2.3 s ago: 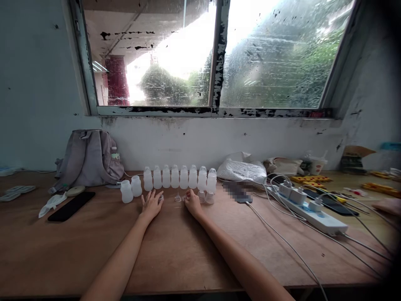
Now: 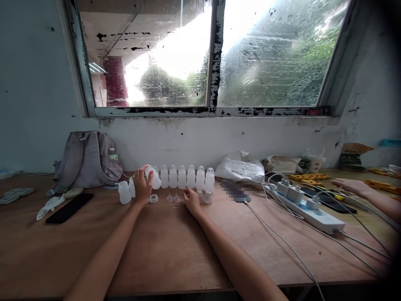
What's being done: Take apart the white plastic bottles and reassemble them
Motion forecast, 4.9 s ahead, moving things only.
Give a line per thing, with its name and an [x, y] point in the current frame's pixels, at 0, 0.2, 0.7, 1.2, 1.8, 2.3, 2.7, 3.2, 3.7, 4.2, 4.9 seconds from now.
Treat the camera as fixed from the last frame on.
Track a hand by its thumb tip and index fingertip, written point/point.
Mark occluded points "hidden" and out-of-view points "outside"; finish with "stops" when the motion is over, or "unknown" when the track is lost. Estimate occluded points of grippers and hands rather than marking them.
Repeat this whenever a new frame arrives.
white plastic bottle: [153, 178] [161, 196] [175, 205] [173, 207] [172, 201] [174, 210] [168, 208] [170, 209] [168, 202] [165, 198] [145, 185]
clear bottle cap: [147, 169] [160, 182] [179, 188] hidden hidden hidden [191, 197] stops
white screw ring: hidden hidden hidden [172, 192] [173, 191] [176, 194] [173, 191] [177, 194] [183, 186] [181, 190] [175, 208]
clear silicone nipple: hidden hidden hidden [172, 185] hidden hidden hidden [180, 189] [187, 183] [185, 187] [175, 201]
left hand: [152, 174]/[150, 168] [159, 184]/[159, 177] [183, 207]/[180, 197] [183, 203]/[181, 203] [179, 202]/[174, 198] [180, 209]/[179, 206] [171, 203]/[178, 204] [169, 192]/[181, 201] [174, 200]/[169, 189] [167, 196]/[166, 188] [148, 179]/[147, 175]
right hand: [182, 191]/[181, 191] [184, 189]/[181, 190] [175, 184]/[175, 188] unknown

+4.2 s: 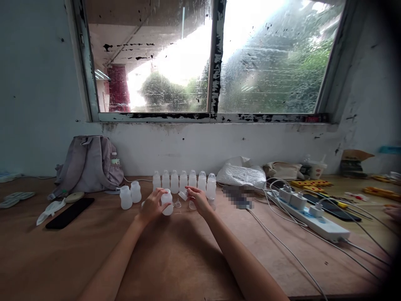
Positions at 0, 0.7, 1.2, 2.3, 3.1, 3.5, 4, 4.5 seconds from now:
white plastic bottle: [167, 203] [147, 190] [149, 188] [145, 188] stops
white screw ring: [183, 196] [177, 213] [176, 214] [163, 202] stops
clear silicone nipple: [187, 192] [177, 207] [177, 208] [185, 202] stops
left hand: [169, 202]/[168, 193] [150, 184]/[149, 179] [157, 188]/[158, 182] [163, 203]/[165, 197] [164, 204]/[162, 199] unknown
right hand: [188, 189]/[185, 187] [175, 206]/[174, 206] [176, 210]/[177, 209] [189, 201]/[184, 198] [189, 205]/[184, 199] [188, 204]/[184, 198] [191, 205]/[185, 197] [192, 200]/[187, 193]

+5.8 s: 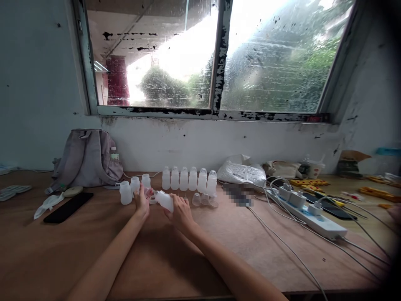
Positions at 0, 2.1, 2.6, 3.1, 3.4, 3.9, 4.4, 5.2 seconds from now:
white plastic bottle: [166, 201] [164, 189] [174, 199] [177, 205] [174, 209] [171, 210] [172, 212] [170, 205]
white screw ring: [159, 196] [166, 178] [182, 191] [180, 190] [179, 190] [179, 195] [180, 196] [183, 198]
clear silicone nipple: [154, 193] hidden hidden hidden hidden [182, 190] [183, 190] [188, 196]
left hand: [145, 184]/[147, 185] [166, 197]/[161, 187] [174, 207]/[172, 193] [183, 208]/[181, 201] [173, 196]/[184, 205] [171, 195]/[179, 207] [176, 202]/[179, 202] [173, 209]/[172, 193]
right hand: [167, 207]/[169, 196] [212, 183]/[213, 180] [180, 186]/[183, 187] [174, 190]/[183, 197] [179, 187]/[178, 190] [183, 185]/[185, 191] [184, 189]/[180, 189] [185, 188]/[183, 192]

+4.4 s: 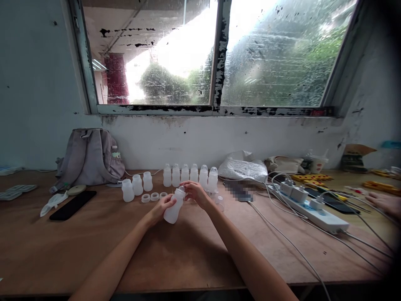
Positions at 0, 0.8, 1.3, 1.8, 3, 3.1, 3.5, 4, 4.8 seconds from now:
white plastic bottle: [174, 208] [171, 201] [161, 182] [158, 179] stops
white screw ring: [180, 193] [184, 195] [185, 203] [182, 207] [159, 207] [153, 207] [144, 205] [144, 203] hidden
clear silicone nipple: [184, 187] [189, 192] [185, 196] [182, 201] [171, 204] stops
left hand: [177, 199]/[180, 199] [174, 205]/[173, 190] [163, 182]/[161, 175] [161, 178]/[161, 172] [162, 212]/[163, 203] [156, 211]/[157, 203] [148, 209]/[145, 202] [150, 206]/[146, 198] [155, 197]/[156, 195]
right hand: [185, 186]/[180, 186] [185, 185]/[184, 189] [182, 195]/[183, 198] [180, 206]/[181, 200] [173, 207]/[170, 202] [175, 206]/[172, 201] [175, 204]/[175, 200] [178, 203]/[175, 200] [168, 172]/[167, 163]

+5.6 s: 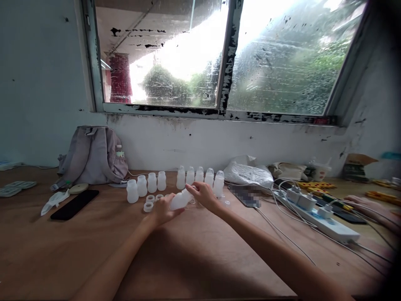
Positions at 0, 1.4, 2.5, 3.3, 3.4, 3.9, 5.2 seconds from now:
white plastic bottle: [180, 200] [185, 203] [174, 208] [177, 209] [177, 209] [176, 196] [171, 180]
clear bottle cap: [192, 192] [217, 206] hidden hidden hidden [217, 207] [217, 207]
white screw ring: hidden [191, 196] [182, 192] [193, 196] [193, 200] [195, 213] [184, 214]
clear silicone nipple: hidden [195, 193] [185, 186] [198, 193] [198, 197] [195, 206] [185, 208]
left hand: [184, 209]/[180, 200] [189, 209]/[183, 202] [175, 198]/[183, 209] [182, 210]/[183, 206] [183, 213]/[180, 200] [179, 196]/[177, 187] [184, 222]/[185, 207]
right hand: [186, 185]/[193, 194] [215, 206]/[215, 200] [195, 191]/[195, 194] [199, 189]/[194, 188] [197, 192]/[193, 192] [195, 207]/[191, 207] [186, 210]/[185, 211]

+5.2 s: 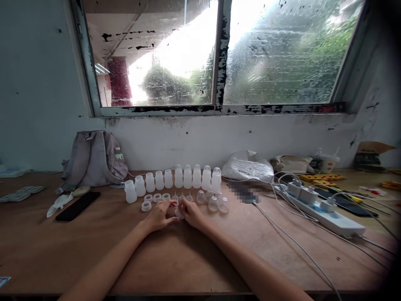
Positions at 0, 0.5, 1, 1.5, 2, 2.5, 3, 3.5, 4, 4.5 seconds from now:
white plastic bottle: [179, 177] [179, 177] [179, 177] [179, 177] [179, 177] [179, 177] [176, 177] [168, 207] [174, 204] [168, 205]
clear bottle cap: [179, 167] [179, 167] [179, 167] [179, 167] [179, 167] [179, 167] [178, 164] [172, 186] [181, 183] [198, 176]
white screw ring: [179, 212] [172, 215] [162, 209] [155, 206] stops
left hand: [178, 221]/[179, 205] [174, 222]/[178, 208] [166, 215]/[167, 204] [159, 211]/[158, 197] [160, 209]/[158, 195] [162, 203]/[162, 194] [161, 197]/[162, 188] [172, 200]/[173, 202] [175, 194]/[180, 201] [171, 200]/[172, 204]
right hand: [181, 208]/[179, 210] [178, 214]/[174, 209] [185, 208]/[183, 202] [186, 205]/[186, 203] [188, 205]/[186, 204] [185, 174]/[182, 171] [173, 167]/[178, 164] [164, 182]/[173, 186] [178, 177]/[183, 183] [196, 175]/[199, 179]

